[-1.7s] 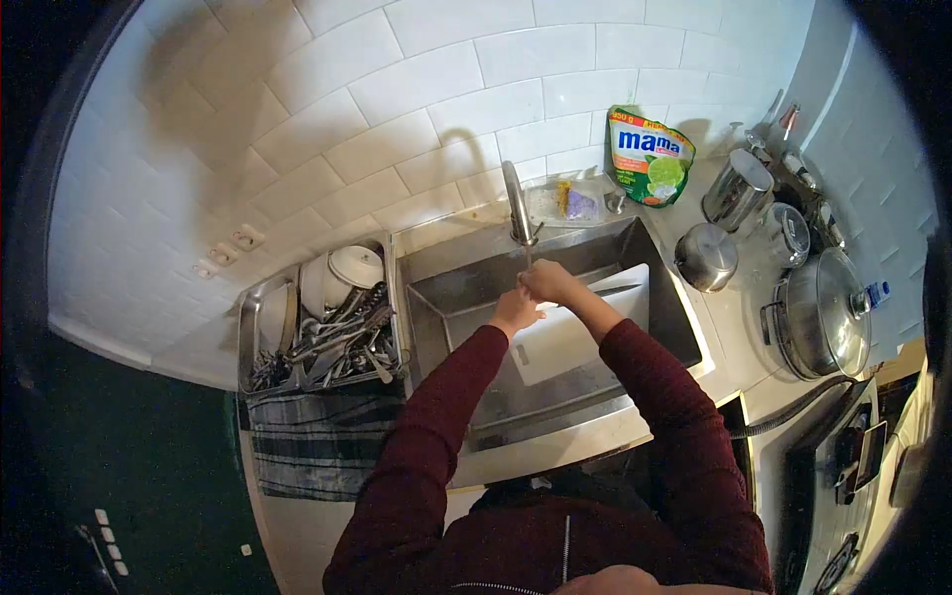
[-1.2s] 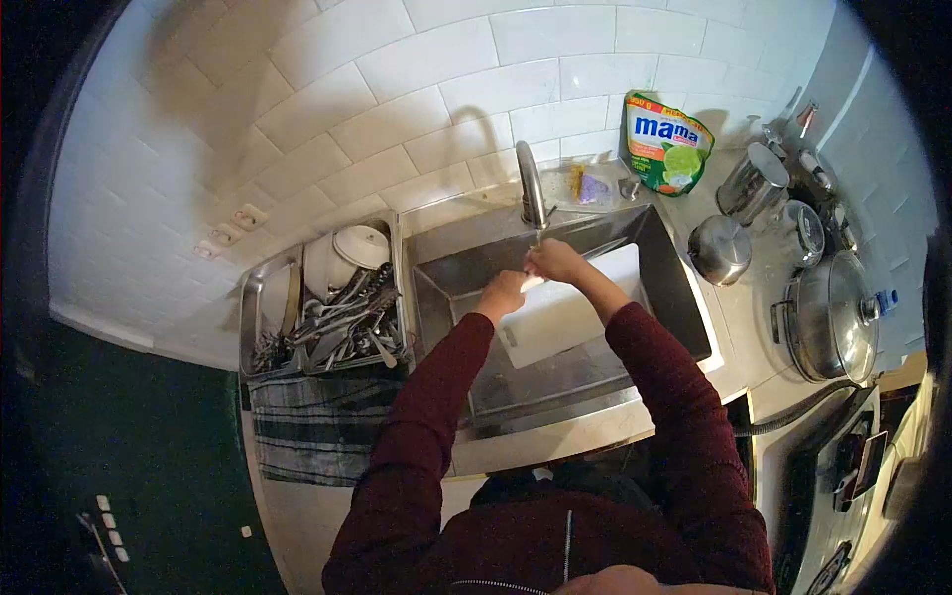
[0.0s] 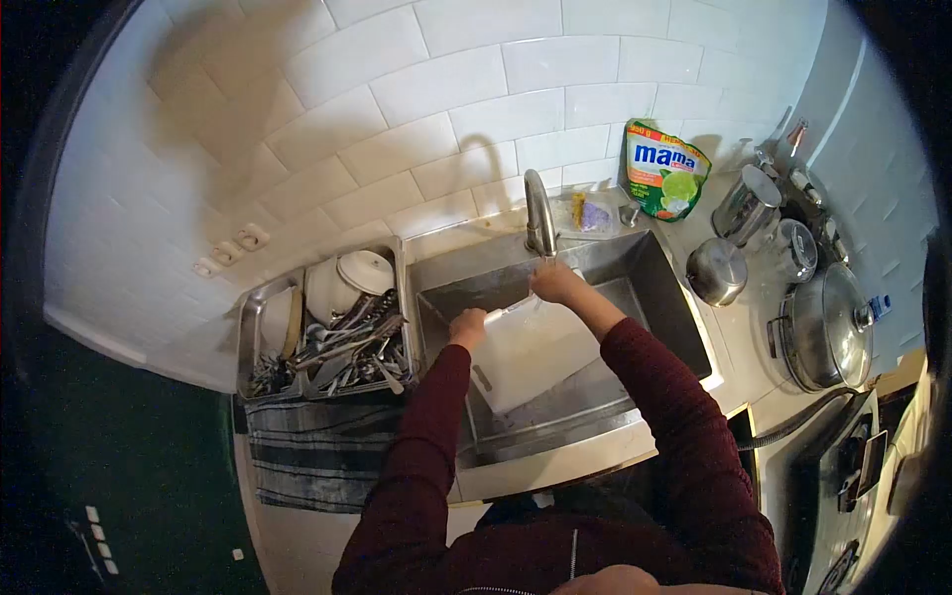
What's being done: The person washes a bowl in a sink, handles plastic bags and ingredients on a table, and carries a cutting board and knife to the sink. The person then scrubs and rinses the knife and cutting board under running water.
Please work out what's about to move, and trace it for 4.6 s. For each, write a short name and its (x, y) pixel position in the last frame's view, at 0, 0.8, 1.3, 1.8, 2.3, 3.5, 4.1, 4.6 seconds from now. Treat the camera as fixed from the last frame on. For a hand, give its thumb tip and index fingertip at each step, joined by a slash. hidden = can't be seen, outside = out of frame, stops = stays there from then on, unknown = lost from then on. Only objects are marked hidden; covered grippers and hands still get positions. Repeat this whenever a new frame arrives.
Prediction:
white-handled kitchen knife: (516, 308) (545, 334) (546, 313) (531, 374) (522, 369) (537, 373) (536, 385) (534, 353)
purple and yellow sponge: (591, 214) (591, 214) (591, 214) (577, 210) (579, 206) (544, 353) (548, 348) (533, 361)
left hand: (479, 326)/(483, 323) (522, 332)/(526, 326) (524, 309)/(525, 306) (500, 390)/(498, 384) (510, 408)/(508, 402) (527, 403)/(527, 389) (524, 413)/(525, 396) (525, 398)/(524, 382)
right hand: (527, 284)/(538, 284) (530, 304)/(530, 302) (563, 257)/(560, 249) (576, 212)/(583, 208) (582, 211)/(583, 203) (551, 365)/(545, 355) (554, 348)/(552, 340) (538, 368)/(542, 359)

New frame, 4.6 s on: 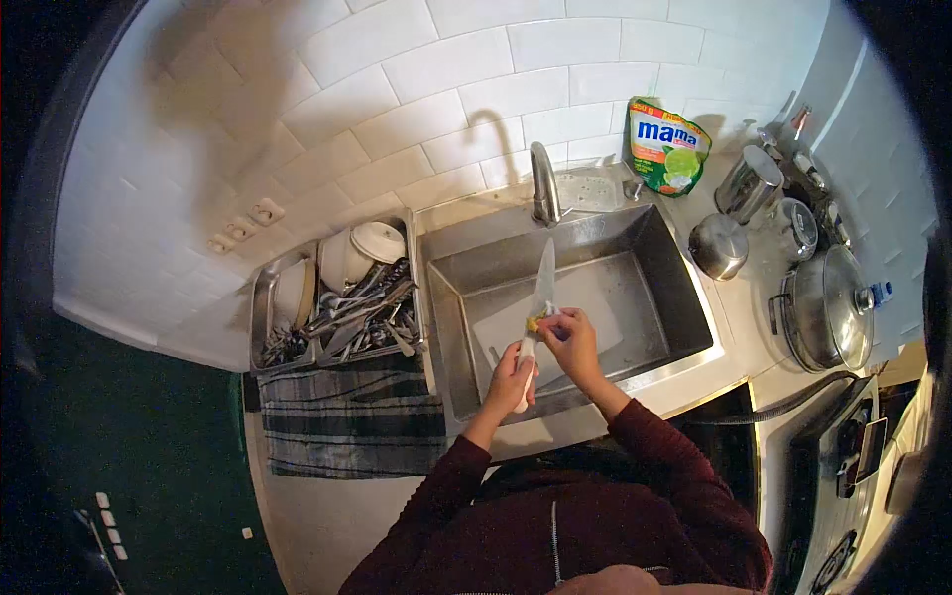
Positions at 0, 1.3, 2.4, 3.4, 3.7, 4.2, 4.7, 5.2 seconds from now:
white-handled kitchen knife: (538, 309) (507, 316) (539, 315) (538, 308) (539, 297) (543, 291) (538, 309) (522, 304)
purple and yellow sponge: (538, 323) (583, 195) (547, 290) (526, 330) (530, 316) (527, 312) (589, 184) (591, 189)
left hand: (531, 359)/(530, 344) (507, 372)/(486, 350) (540, 367)/(530, 350) (536, 367)/(525, 348) (534, 352)/(527, 337) (535, 354)/(529, 338) (527, 357)/(526, 349) (509, 348)/(510, 339)
right hand: (544, 330)/(547, 321) (580, 186)/(584, 186) (557, 297)/(552, 290) (542, 326)/(539, 319) (544, 320)/(539, 313) (540, 319)/(534, 312) (593, 177)/(593, 174) (552, 216)/(554, 220)

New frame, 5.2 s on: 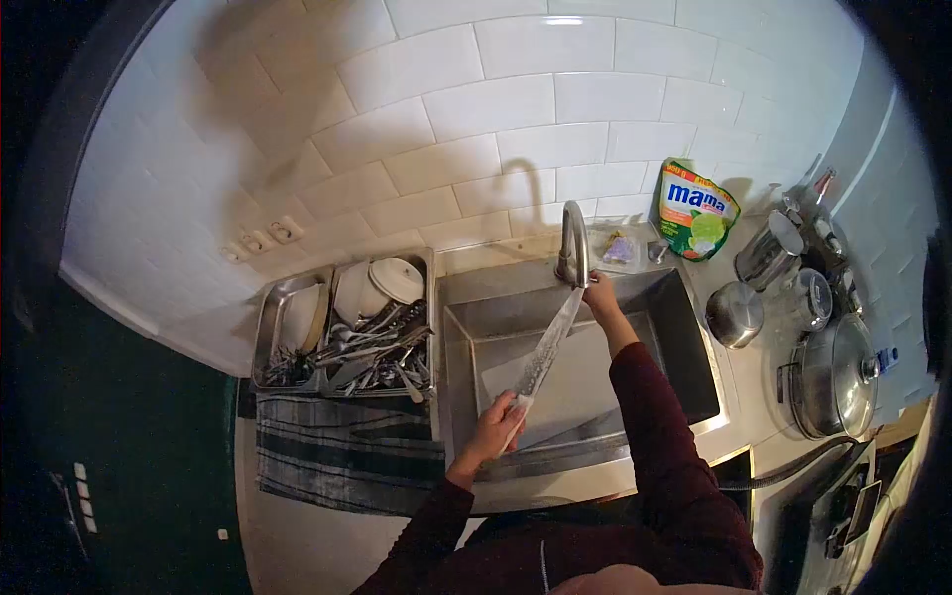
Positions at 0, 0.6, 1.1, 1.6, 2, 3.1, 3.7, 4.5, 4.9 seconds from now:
white-handled kitchen knife: (538, 364) (540, 364) (538, 368) (517, 397) (531, 390) (582, 348) (565, 350) (610, 315) (644, 320)
left hand: (521, 408)/(523, 398) (521, 407)/(524, 403) (516, 411)/(520, 404) (508, 422)/(508, 417) (515, 420)/(519, 411) (592, 328)/(589, 328) (572, 343)/(577, 347) (599, 332)/(592, 305) (601, 332)/(589, 317)
right hand: (575, 274)/(577, 278) (569, 280)/(584, 271) (580, 284)/(584, 282) (556, 321)/(557, 329) (584, 312)/(588, 313) (610, 307)/(607, 309) (607, 300)/(602, 303) (621, 303)/(612, 300) (688, 306)/(677, 299)

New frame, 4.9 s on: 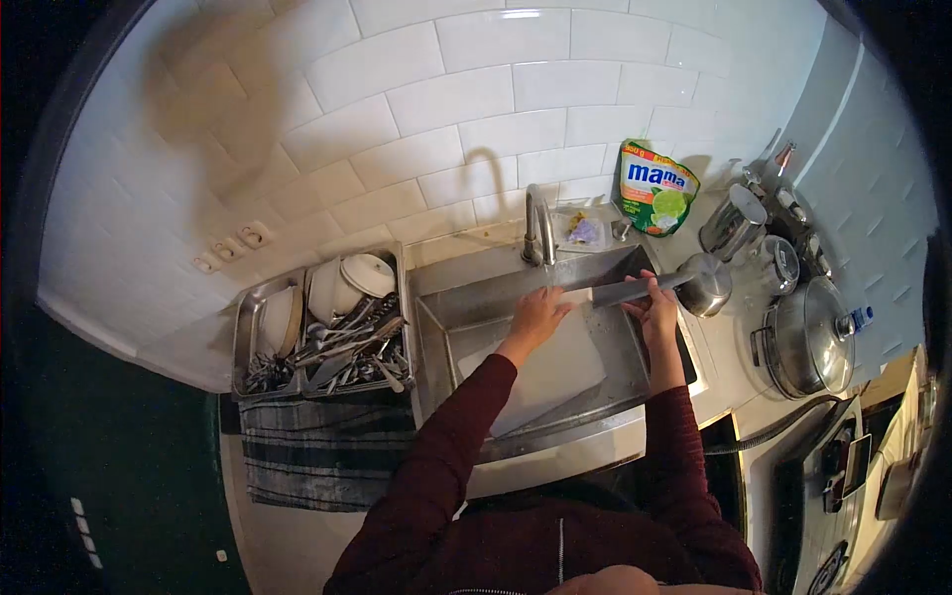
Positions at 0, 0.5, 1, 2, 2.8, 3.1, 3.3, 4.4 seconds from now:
white-handled kitchen knife: (613, 293) (543, 307) (491, 323) (549, 319) (574, 312) (566, 312) (541, 310) (531, 319)
left hand: (571, 308)/(558, 295) (489, 291)/(486, 291) (420, 314)/(423, 316) (491, 298)/(488, 298) (538, 281)/(538, 285) (539, 291)/(538, 290) (496, 295)/(496, 296) (484, 319)/(484, 319)
right hand: (654, 276)/(643, 271) (588, 304)/(575, 303) (542, 312)/(531, 314) (598, 328)/(593, 322) (609, 326)/(603, 323) (607, 326)/(600, 322) (585, 315)/(576, 311) (588, 302)/(577, 309)

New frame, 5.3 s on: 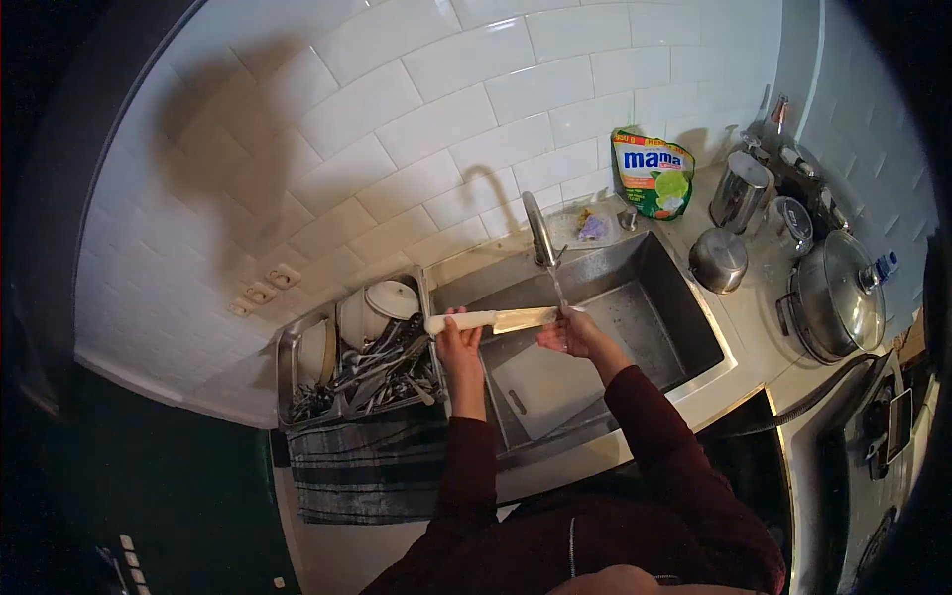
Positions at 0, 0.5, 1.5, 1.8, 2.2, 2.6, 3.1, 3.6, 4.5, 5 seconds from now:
white-handled kitchen knife: (504, 320) (545, 327) (554, 330) (559, 326) (566, 348) (549, 340) (381, 304) (402, 318) (392, 332) (392, 332)
left hand: (448, 319)/(450, 310) (536, 298)/(536, 297) (558, 297)/(551, 292) (572, 323)/(556, 305) (531, 370)/(520, 358) (525, 413)/(527, 407) (503, 426)/(507, 420) (492, 425)/(499, 421) (525, 409)/(518, 413) (516, 391)/(513, 394)
right hand: (560, 305)/(547, 321) (534, 285)/(537, 298) (569, 304)/(556, 291) (562, 347)/(556, 329) (565, 346)/(567, 338) (546, 339)/(551, 330) (389, 275)/(398, 266) (405, 314)/(408, 299) (638, 324)/(632, 323) (639, 270)/(636, 267)

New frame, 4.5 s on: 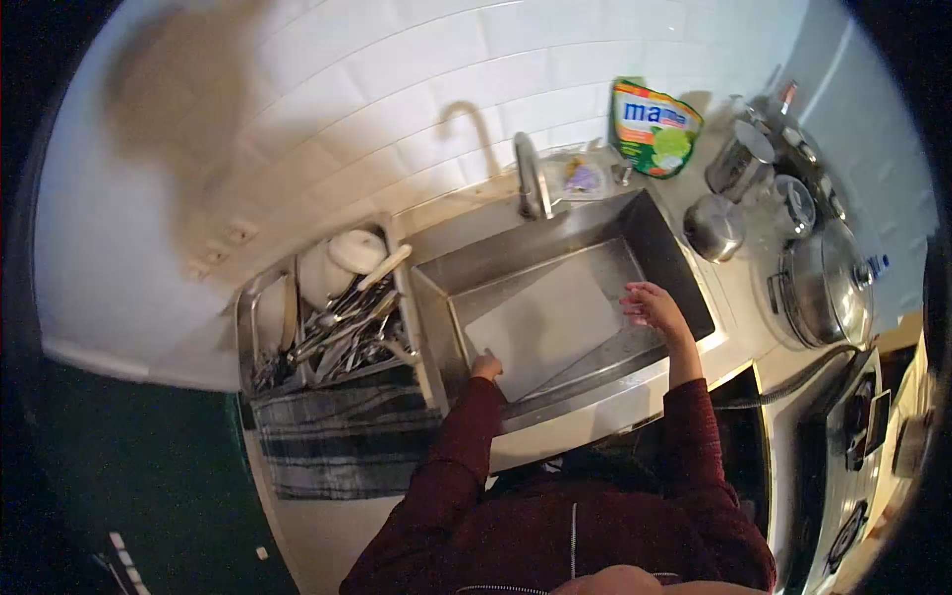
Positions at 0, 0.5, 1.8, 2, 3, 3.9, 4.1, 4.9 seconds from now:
white plastic cutting board: (541, 327) (543, 323) (562, 325) (568, 330) (563, 336) (566, 333) (567, 329) (573, 320)
purple and yellow sponge: (580, 177) (580, 177) (572, 165) (572, 201) (550, 286) (572, 295) (537, 314) (587, 195)
left hand: (500, 367)/(493, 371) (493, 350)/(489, 353) (535, 332)/(527, 320) (540, 336)/(529, 316) (546, 340)/(536, 315) (541, 334)/(533, 311) (542, 332)/(534, 309) (548, 317)/(539, 297)
right hand: (633, 288)/(625, 286) (636, 229)/(631, 226) (575, 168)/(572, 168) (576, 207)/(573, 196) (550, 292)/(546, 284) (569, 297)/(567, 295) (554, 316)/(548, 310) (592, 204)/(586, 198)

